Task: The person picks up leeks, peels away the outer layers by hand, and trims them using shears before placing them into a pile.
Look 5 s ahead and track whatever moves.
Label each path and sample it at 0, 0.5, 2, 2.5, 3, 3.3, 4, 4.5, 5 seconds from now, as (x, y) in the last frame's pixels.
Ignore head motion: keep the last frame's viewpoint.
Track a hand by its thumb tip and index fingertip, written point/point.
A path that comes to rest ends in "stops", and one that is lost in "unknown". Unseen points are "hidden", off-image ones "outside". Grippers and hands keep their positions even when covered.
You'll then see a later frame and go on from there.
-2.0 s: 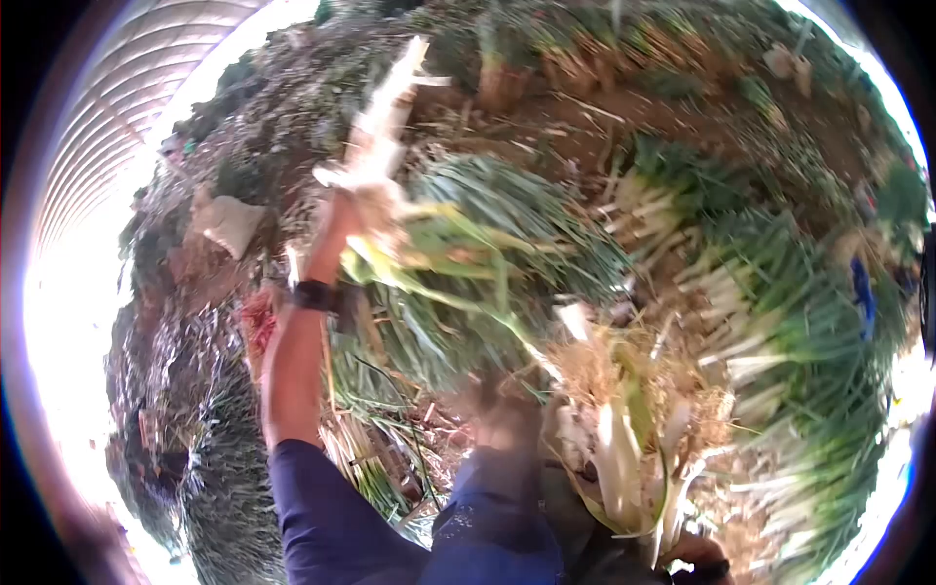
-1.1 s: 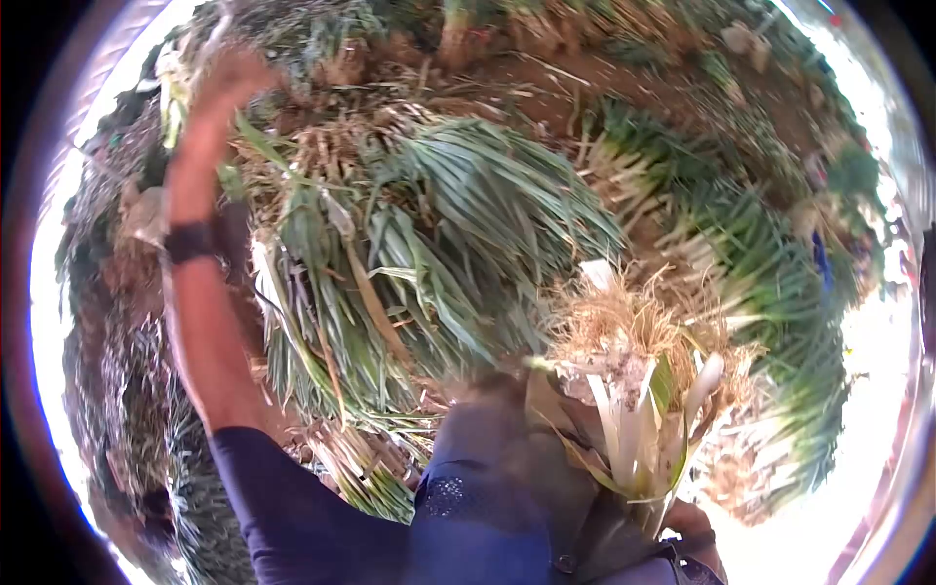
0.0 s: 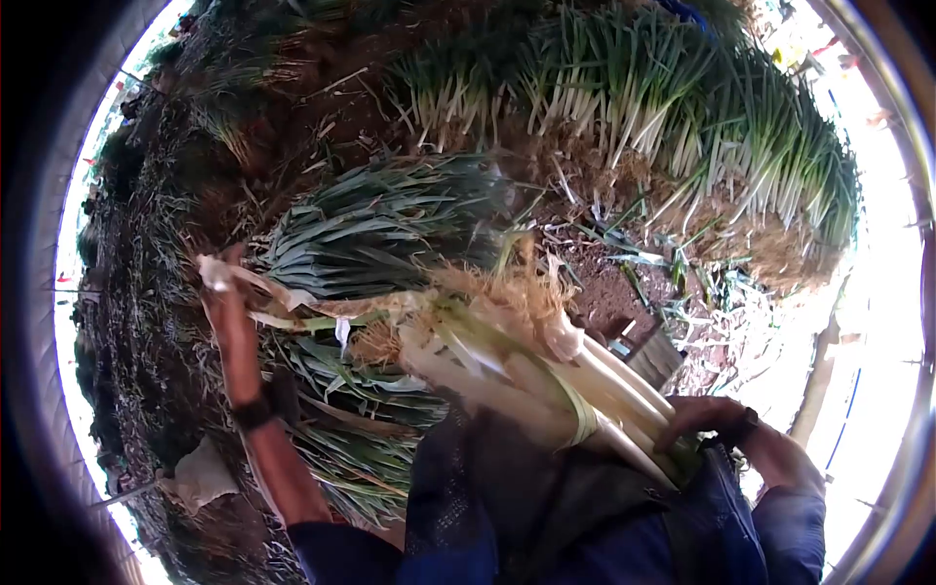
bunch of peeled leeks: (563, 388) (552, 380) (584, 409) (628, 382) (668, 339) (665, 324) (654, 327) (607, 369) (552, 419)
handful of leek peelings: hidden (545, 378) (253, 292) (311, 331) (361, 361) (326, 396) hidden hidden hidden
left hand: (229, 264)/(251, 252) (555, 427)/(585, 392) (235, 308)/(226, 283) (403, 408)/(412, 339) (390, 374)/(393, 363) (270, 401)/(264, 393) (382, 378)/(383, 347) (265, 342)/(224, 291) (612, 410)/(600, 390)
right hand: (661, 442)/(645, 437) (659, 446)/(645, 432) (669, 473)/(653, 446) (646, 459)/(641, 439) (631, 461)/(629, 441) (627, 454)/(624, 435) (615, 451)/(613, 432) (628, 442)/(622, 427) (614, 433)/(612, 423)

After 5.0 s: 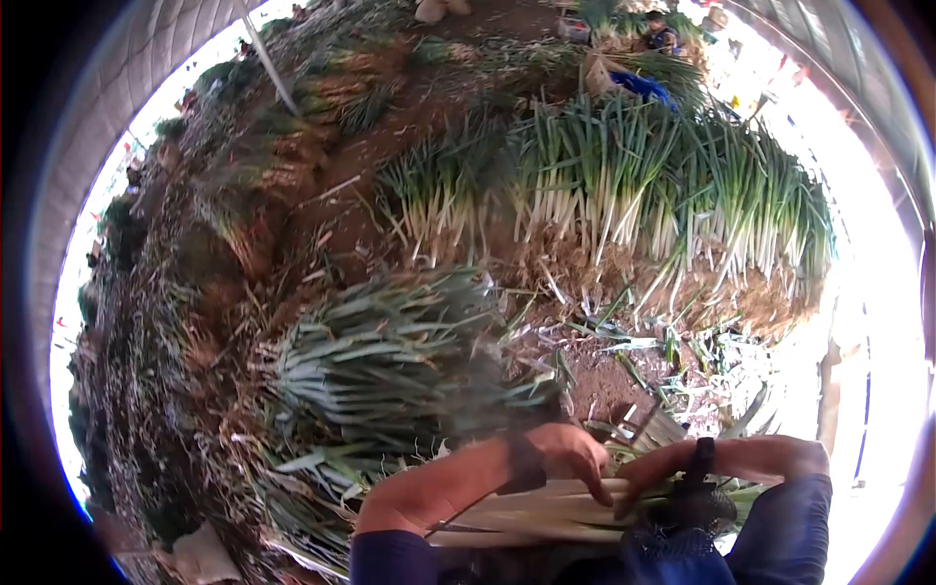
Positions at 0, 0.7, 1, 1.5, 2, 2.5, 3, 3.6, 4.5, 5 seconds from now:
bunch of peeled leeks: (563, 509) (576, 473) (589, 451) (577, 425) (548, 365) (482, 216) (435, 207) stops
left hand: (610, 496)/(599, 480) (629, 448)/(639, 436) (607, 434)/(609, 421) (548, 398)/(564, 387) (521, 255)/(527, 247) (461, 128)/(442, 129) (503, 378)/(490, 389) (531, 466)/(535, 467) (500, 486)/(504, 486) (410, 520)/(410, 526)
right hand: (617, 514)/(616, 505) (659, 448)/(631, 441) (682, 401)/(652, 386) (635, 438)/(629, 437) (568, 262)/(564, 273) (499, 127)/(512, 134) (565, 253)/(566, 259) (518, 316)/(523, 318) (396, 388)/(387, 387) (365, 371)/(329, 352)

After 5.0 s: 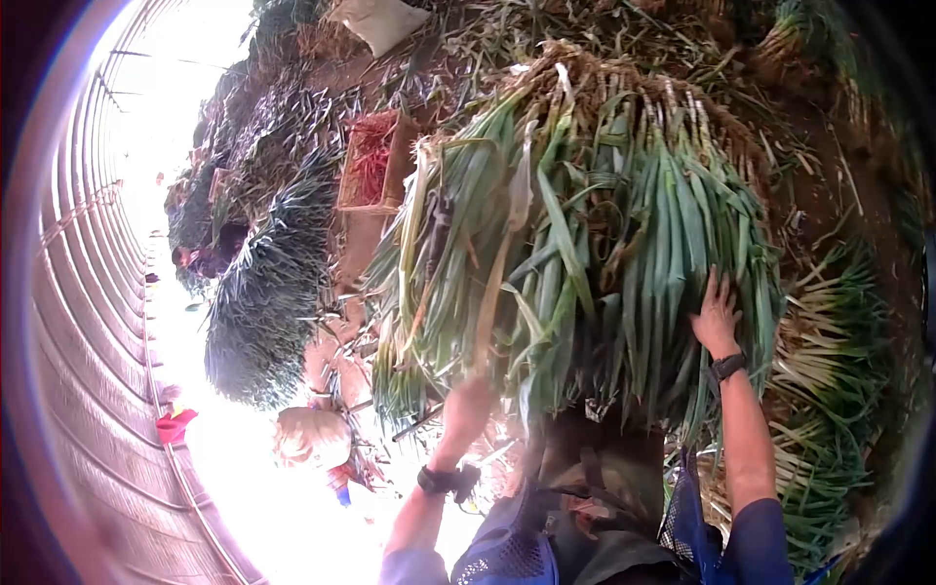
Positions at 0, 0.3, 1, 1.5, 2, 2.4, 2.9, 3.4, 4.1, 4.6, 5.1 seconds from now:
metal shears: (437, 234) (437, 234) (433, 236) (472, 247) (606, 287) (625, 336) (643, 315) (655, 219) (526, 176) (604, 241) (644, 312)
leek: hidden hidden (672, 174) (666, 165) (656, 269) (652, 281) (659, 296) (663, 296) (530, 192) stops
leek: hidden hidden hidden hidden hidden hidden hidden hidden (701, 165) (698, 178) (695, 263)
left hand: (495, 390)/(487, 377) (434, 285)/(423, 269) (440, 262)/(419, 228) (451, 289)/(457, 280) (582, 346)/(586, 300) (605, 383)/(608, 344) (632, 356)/(629, 332) (658, 237)/(648, 239) (529, 227)/(528, 203) (584, 294)/(585, 247) (614, 362)/(621, 313)
right hand: (687, 311)/(716, 261) (700, 319)/(716, 270) (699, 308)/(723, 264) (658, 174)/(670, 155) (632, 314)/(676, 282) (631, 335)/(673, 299) (643, 344)/(680, 307) (655, 355)/(677, 322) (527, 242)/(553, 210) (707, 203)/(713, 193) (665, 331)/(678, 313)

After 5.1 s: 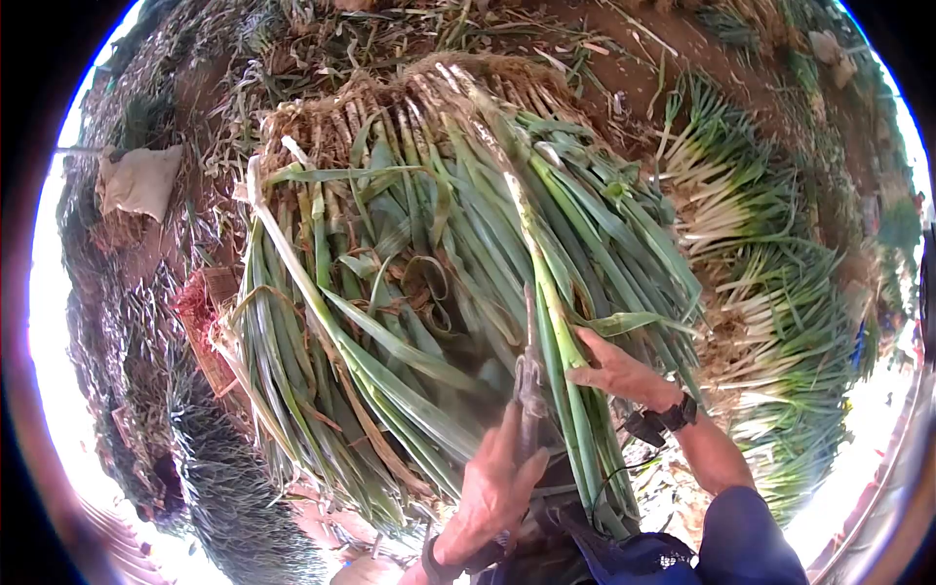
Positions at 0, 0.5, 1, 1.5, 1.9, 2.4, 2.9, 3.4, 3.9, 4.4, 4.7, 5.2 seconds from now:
metal shears: (529, 383) (545, 308) (560, 356) (550, 366) (547, 364) (558, 423) (561, 426) (551, 426) (530, 324) (554, 402) (527, 372) (515, 284)
leek: (553, 300) (584, 320) (592, 317) (588, 325) (579, 323) (579, 327) (569, 320) (563, 322) (549, 310) (565, 314) (562, 361) (582, 348)
left hand: (536, 454)/(507, 398) (559, 362)/(539, 323) (568, 415)/(543, 369) (560, 426)/(535, 378) (551, 433)/(528, 380) (558, 488)/(538, 436) (567, 488)/(543, 442) (564, 482)/(535, 436) (548, 373)/(515, 334) (560, 463)/(529, 415) (545, 431)/(508, 385) (527, 338)/(501, 296)
right hand: (567, 372)/(568, 324) (590, 394)/(578, 347) (599, 398)/(592, 342) (602, 404)/(589, 345) (601, 405)/(582, 341) (592, 390)/(584, 329) (574, 382)/(592, 320) (572, 391)/(588, 321) (568, 383)/(577, 346) (586, 377)/(596, 356) (588, 430)/(584, 400) (603, 428)/(595, 369)

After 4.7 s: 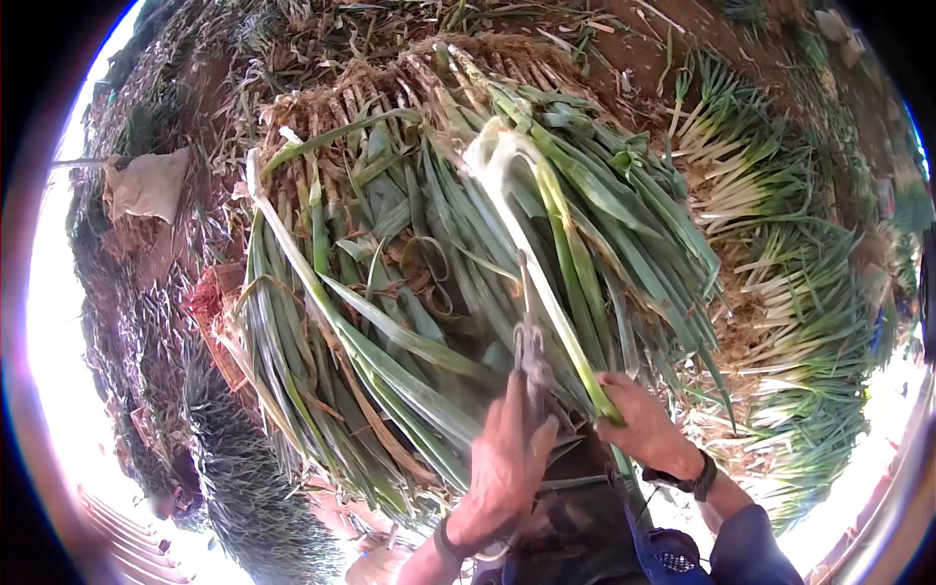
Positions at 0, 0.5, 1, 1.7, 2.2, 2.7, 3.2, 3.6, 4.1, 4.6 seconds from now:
metal shears: (531, 355) (515, 260) (262, 381) (465, 338) (518, 344) (501, 284) (537, 409) (575, 333) (562, 214) (618, 457)
leek: (570, 344) (593, 329) (377, 324) (338, 360) stops
leek: hidden (528, 122) (528, 122) (535, 125) (545, 212) (533, 268) (556, 299) (576, 305) (604, 330) (647, 345)
left hand: (550, 420)/(511, 369) (529, 318)/(501, 274) (317, 430)/(298, 382) (478, 425)/(440, 358) (535, 429)/(493, 368) (516, 347)/(488, 298) (539, 487)/(513, 426) (600, 390)/(557, 346) (585, 249)/(551, 233) (650, 544)/(601, 497)
right hand: (599, 418)/(595, 385) (615, 417)/(607, 352) (420, 446)/(378, 342) (539, 133)/(542, 112) (557, 249)/(564, 229) (561, 339)/(564, 312) (573, 375)/(576, 348) (616, 397)/(620, 362) (664, 421)/(652, 393) (736, 459)/(694, 442)

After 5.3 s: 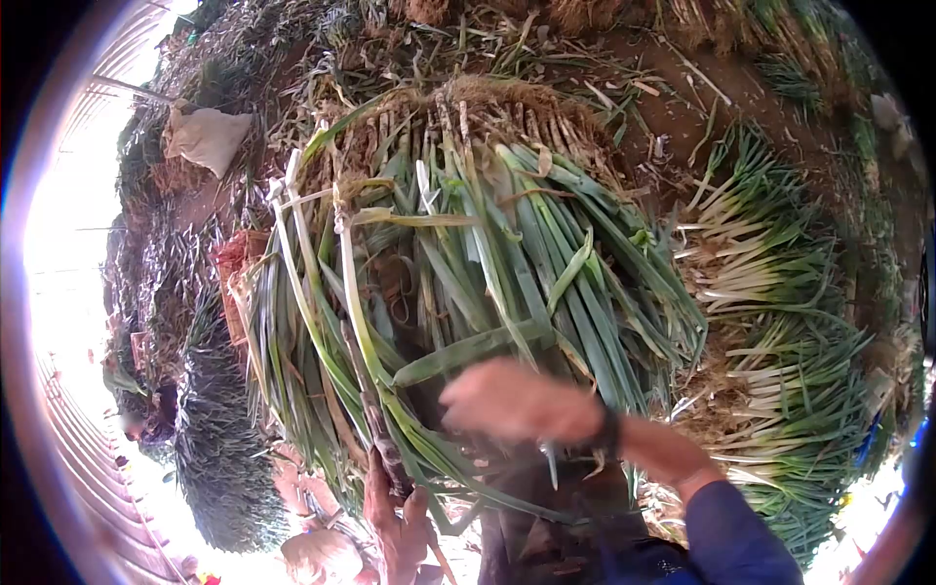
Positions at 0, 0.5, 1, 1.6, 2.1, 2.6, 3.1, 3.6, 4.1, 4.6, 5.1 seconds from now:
metal shears: (380, 431) (441, 397) (407, 382) (406, 392) (497, 427) (514, 457) (465, 288) (453, 410) (439, 300) (420, 429) (281, 398)
leek: (592, 197) (582, 196) (486, 268) (473, 314) (494, 323) (517, 334) (512, 336) (486, 344) (477, 367) (385, 385) (300, 385)
left hand: (422, 491)/(379, 446) (459, 472)/(427, 424) (429, 449)/(395, 403) (423, 457)/(396, 408) (507, 489)/(480, 438) (516, 515)/(498, 464) (481, 323)/(466, 310) (455, 475)/(435, 420) (435, 335)/(432, 301) (403, 489)/(396, 428) (303, 442)/(291, 402)
right hand: (464, 409)/(456, 384) (598, 223)/(596, 188) (551, 376)/(545, 314) (489, 379)/(507, 342) (508, 385)/(525, 333) (531, 393)/(543, 351) (524, 393)/(538, 355) (506, 418)/(522, 355) (484, 439)/(513, 365) (421, 481)/(406, 393) (353, 432)/(337, 394)

